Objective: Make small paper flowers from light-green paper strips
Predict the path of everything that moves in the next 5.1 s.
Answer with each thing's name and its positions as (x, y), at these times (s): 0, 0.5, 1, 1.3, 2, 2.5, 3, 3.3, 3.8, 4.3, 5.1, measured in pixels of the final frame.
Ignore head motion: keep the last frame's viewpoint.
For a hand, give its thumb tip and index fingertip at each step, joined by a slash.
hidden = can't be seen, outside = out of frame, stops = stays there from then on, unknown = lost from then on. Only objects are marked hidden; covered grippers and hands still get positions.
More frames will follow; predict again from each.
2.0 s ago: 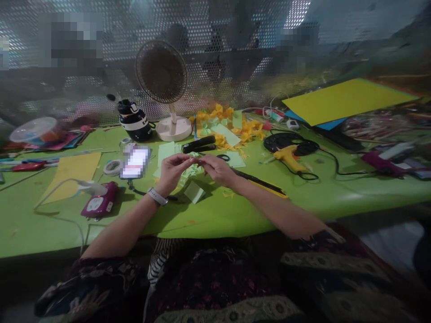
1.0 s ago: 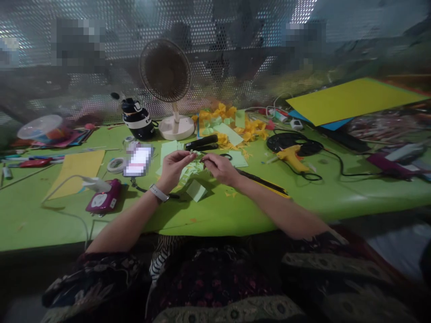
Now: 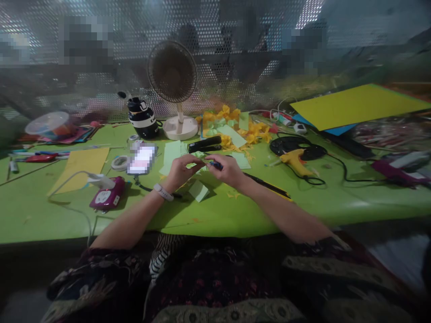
light-green paper flower: (203, 162) (204, 162) (201, 157) (197, 156) (196, 156) (194, 150) (196, 150) (196, 152) (195, 149) (196, 146) (197, 151)
yellow hot glue gun: (294, 160) (294, 160) (294, 160) (294, 160) (294, 160) (294, 160) (292, 158) (291, 158) (266, 156) (215, 152) (213, 162)
left hand: (206, 166)/(203, 165) (203, 166)/(203, 163) (200, 160)/(199, 162) (193, 157)/(192, 161) (192, 162)/(192, 155) (190, 156)/(189, 156) (196, 156)/(192, 157) (196, 157)/(191, 156) (195, 154)/(189, 153) (194, 152)/(187, 151) (200, 157)/(192, 156)
right hand: (206, 166)/(203, 161) (207, 163)/(204, 162) (208, 162)/(205, 160) (212, 174)/(207, 173) (214, 161)/(210, 158) (234, 149)/(235, 148) (289, 166)/(297, 157) (287, 165)/(301, 155) unknown

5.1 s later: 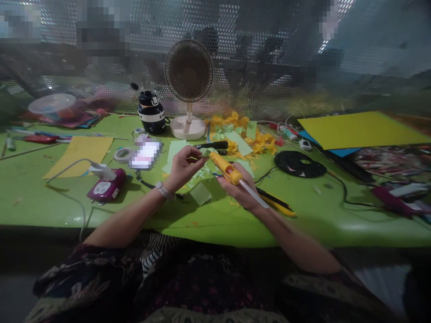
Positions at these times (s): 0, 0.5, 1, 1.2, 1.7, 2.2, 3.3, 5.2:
yellow hot glue gun: (226, 168) (226, 168) (225, 168) (225, 168) (225, 169) (225, 170) (226, 169) (290, 171)
right hand: (217, 179)/(226, 175) (216, 181)/(226, 176) (217, 180)/(227, 177) (216, 180)/(227, 177) (216, 180)/(228, 178) (216, 180)/(228, 179) (216, 180)/(230, 179) (287, 172)/(294, 169)

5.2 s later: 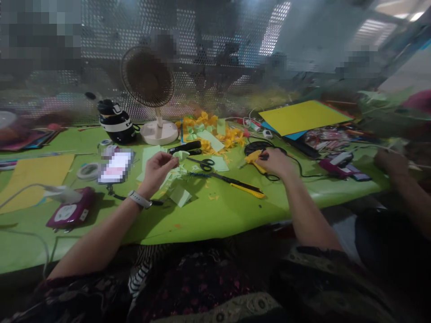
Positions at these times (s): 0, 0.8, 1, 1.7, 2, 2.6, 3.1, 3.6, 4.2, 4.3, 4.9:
light-green paper flower: (181, 156) (185, 159) (192, 149) (193, 149) (193, 149) (192, 151) (192, 153) (187, 163) (184, 162) stops
left hand: (178, 159)/(172, 160) (181, 163)/(176, 163) (178, 162)/(173, 152) (187, 182)/(184, 179) (186, 181)/(182, 179) (185, 181)/(182, 179) (184, 181)/(183, 181) (183, 168)/(183, 168) (180, 164)/(181, 165) stops
right hand: (255, 160)/(260, 156) (187, 162)/(190, 163) (196, 151)/(198, 153) (198, 151)/(198, 154) (197, 152)/(198, 155) (197, 153)/(198, 156) (196, 155)/(197, 158) (192, 162)/(191, 164) (189, 166)/(187, 167) stops

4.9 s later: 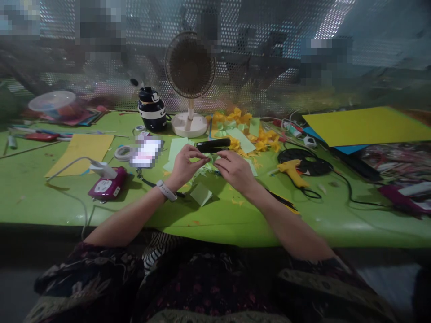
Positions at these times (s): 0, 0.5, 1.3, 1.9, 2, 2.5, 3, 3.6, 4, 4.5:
right hand: (215, 164)/(213, 163) (215, 163)/(212, 164) (216, 163)/(212, 163) (217, 161)/(214, 161) (217, 160)/(214, 161) (217, 161)/(217, 153) stops

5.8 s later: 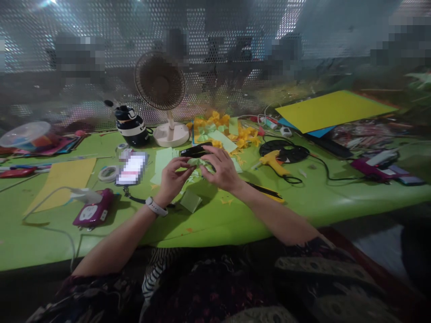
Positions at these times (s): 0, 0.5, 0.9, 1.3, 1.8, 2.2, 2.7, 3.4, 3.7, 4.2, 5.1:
light-green paper flower: (195, 162) (194, 163) (192, 160) (195, 162) (196, 163) (195, 162) (196, 160) (203, 141) hidden hidden hidden
left hand: (196, 167)/(191, 168) (196, 167)/(191, 168) (192, 165)/(190, 164) (194, 167)/(193, 166) (193, 166)/(190, 160) (194, 167)/(190, 172) (193, 165)/(188, 172) (183, 157)/(181, 166) (185, 158)/(182, 167) (180, 153)/(178, 163) (169, 170)/(163, 166)
right hand: (201, 165)/(198, 160) (202, 165)/(199, 163) (206, 159)/(205, 157) (202, 162)/(199, 161) (202, 162)/(198, 163) (202, 162)/(201, 160) (205, 160)/(204, 162) (211, 145)/(215, 144) (214, 143)/(213, 143) (200, 173)/(201, 173) (192, 198)/(194, 202)

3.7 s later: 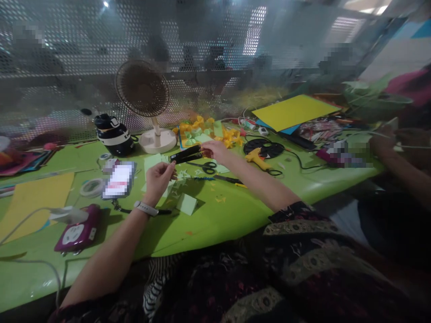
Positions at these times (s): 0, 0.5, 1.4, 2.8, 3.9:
left hand: (176, 163)/(174, 172) (171, 159)/(170, 169) (159, 177)/(153, 174) (151, 168)/(148, 164) (149, 169)/(143, 165)
right hand: (202, 146)/(201, 146) (192, 176)/(193, 176) (187, 202)/(189, 206) (192, 203)/(190, 206) (192, 203)/(190, 206)

